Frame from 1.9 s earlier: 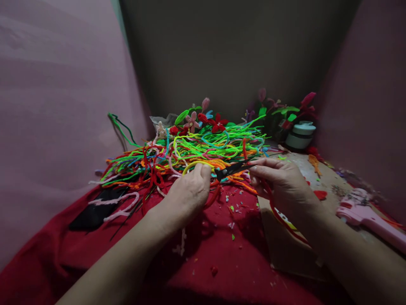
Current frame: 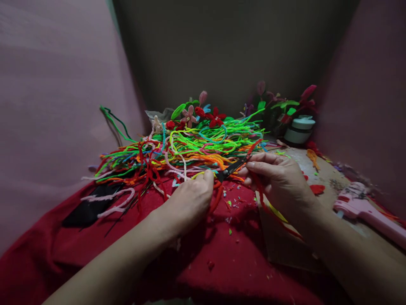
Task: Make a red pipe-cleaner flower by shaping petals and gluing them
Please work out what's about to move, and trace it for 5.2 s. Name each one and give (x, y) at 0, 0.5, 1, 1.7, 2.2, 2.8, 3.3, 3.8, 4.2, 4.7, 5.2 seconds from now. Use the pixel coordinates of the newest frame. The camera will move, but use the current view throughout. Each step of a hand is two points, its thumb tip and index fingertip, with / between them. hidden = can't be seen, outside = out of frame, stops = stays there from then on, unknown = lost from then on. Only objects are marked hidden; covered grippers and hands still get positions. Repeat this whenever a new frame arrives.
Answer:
scissors with yellow and red handles: (216, 177) (216, 178) (217, 180) (176, 168) (166, 172) stops
red pipe cleaner: (259, 188) (255, 190) (255, 193) (243, 153) (222, 165) (206, 169) (199, 169) (214, 148) (205, 150) (204, 147) (213, 160)
right hand: (247, 164)/(251, 162) (243, 169)/(248, 168) (242, 170)/(246, 167) (244, 162)/(248, 164) (225, 170)/(236, 181) (220, 179)/(216, 187) (222, 182)/(217, 190) (230, 174)/(223, 180) (231, 174)/(228, 178) (230, 175)/(234, 183) (231, 175)/(234, 180)

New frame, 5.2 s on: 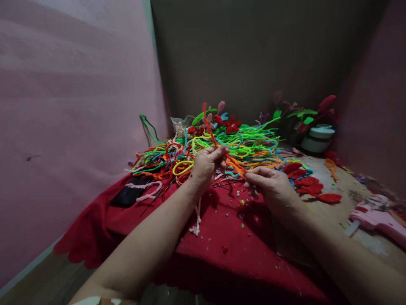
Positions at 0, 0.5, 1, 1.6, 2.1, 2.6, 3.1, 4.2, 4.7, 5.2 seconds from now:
red pipe cleaner: (230, 160) (229, 163) (225, 148) (244, 164) (246, 160) (239, 160) (238, 157) (237, 166) (241, 165) (247, 164)
left hand: (227, 145)/(229, 152) (210, 142)/(213, 145) (219, 144)/(215, 146) (250, 164)/(246, 168) (254, 169)/(248, 168) (250, 164)/(247, 166) (249, 162)/(248, 162) (241, 157)/(234, 165) (252, 165)/(241, 174) (251, 169)/(245, 173)
right hand: (245, 174)/(247, 179) (246, 174)/(243, 183) (256, 165)/(247, 167) (256, 164)/(252, 166) (246, 170)/(248, 182) (246, 175)/(245, 173) (248, 172)/(250, 168) (240, 180)/(244, 188) (244, 178)/(242, 183) (248, 175)/(248, 178)

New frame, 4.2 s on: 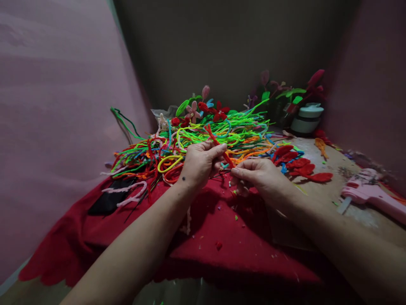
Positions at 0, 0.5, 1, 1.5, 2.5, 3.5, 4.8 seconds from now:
red pipe cleaner: (225, 156) (229, 155) (236, 153) (245, 160) (234, 164) (233, 157) (231, 169)
left hand: (229, 146)/(222, 155) (242, 153)/(230, 164) (240, 157)/(235, 162) (237, 167)/(234, 169) (236, 163)/(239, 165) (233, 158)/(229, 164) (239, 163)/(234, 168)
right hand: (230, 171)/(235, 179) (234, 169)/(232, 174) (238, 165)/(239, 168) (238, 172)/(242, 177) (236, 167)/(241, 175) (236, 166)/(237, 175) (235, 167)/(236, 175)

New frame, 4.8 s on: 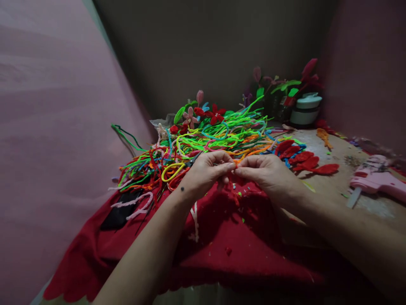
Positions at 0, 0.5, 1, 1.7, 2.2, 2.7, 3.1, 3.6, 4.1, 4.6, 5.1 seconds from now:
red pipe cleaner: (232, 173) (232, 175) (234, 169) (234, 167) (232, 171) (232, 177) (244, 160) (246, 165) (247, 157) (251, 155) (249, 161)
left hand: (239, 166)/(235, 171) (234, 164)/(232, 169) (232, 163)/(229, 169) (237, 157)/(236, 161) (238, 157)/(233, 170) (241, 160)/(236, 171) (248, 166)/(244, 175) (251, 175)/(241, 184) (247, 173)/(243, 181) (242, 166)/(240, 169) (244, 174)/(247, 163)
right hand: (236, 170)/(238, 178) (231, 174)/(234, 178) (230, 174)/(235, 183) (232, 173)/(240, 187) (232, 170)/(238, 190) (233, 172)/(250, 182) (240, 159)/(243, 165) (245, 153)/(245, 160) (238, 160)/(239, 168) (245, 154)/(248, 156) (247, 154)/(249, 153)

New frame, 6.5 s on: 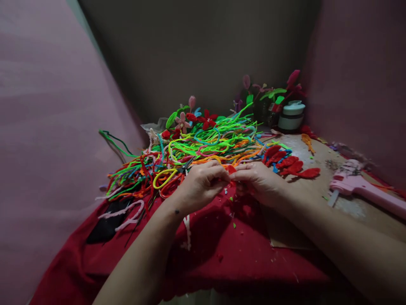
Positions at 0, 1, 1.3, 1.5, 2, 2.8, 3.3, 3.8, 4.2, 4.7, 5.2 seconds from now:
red pipe cleaner: (230, 171) (231, 168) (230, 170) (230, 170) (233, 173) (228, 166) (226, 162) (228, 163) stops
left hand: (227, 181)/(230, 185) (231, 178)/(224, 166) (236, 183)/(225, 177) (238, 184)/(224, 178) (239, 188)/(232, 179) (227, 174)/(224, 175) (226, 174)/(223, 172) (227, 177)/(225, 175) (227, 178)/(226, 176) (229, 178)/(229, 176) (225, 178)/(228, 176)
right hand: (231, 180)/(238, 183) (229, 172)/(234, 177) (228, 175)/(233, 181) (228, 175)/(233, 181) (231, 167)/(237, 172) (227, 175)/(230, 181) (230, 166)/(235, 171) (230, 167)/(233, 170) (230, 172)/(229, 175) (234, 174)/(236, 181) (231, 175)/(235, 184)

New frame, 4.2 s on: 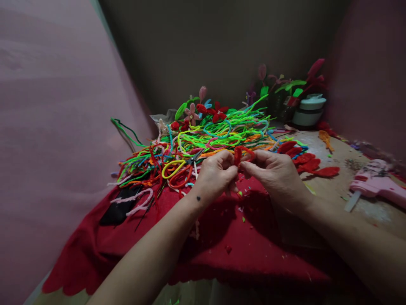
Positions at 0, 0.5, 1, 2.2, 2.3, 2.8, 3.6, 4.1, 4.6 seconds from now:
red pipe cleaner: (241, 155) (242, 159) (242, 158) (245, 160) (245, 161) (243, 163) (237, 167) (238, 173) (236, 171)
left hand: (239, 170)/(238, 168) (241, 171)/(242, 168) (237, 171)/(240, 168) (237, 169)/(241, 174) (238, 171)/(241, 175) (234, 177)/(235, 180) (239, 162)/(241, 165) (237, 166)/(238, 170) (232, 161)/(229, 168)
right hand: (243, 164)/(242, 167) (246, 166)/(249, 174) (244, 168)/(248, 177) (238, 165)/(240, 168) (238, 165)/(239, 170) (236, 167)/(239, 170) (236, 173)/(237, 174) (238, 179)/(240, 184) (237, 173)/(243, 174)

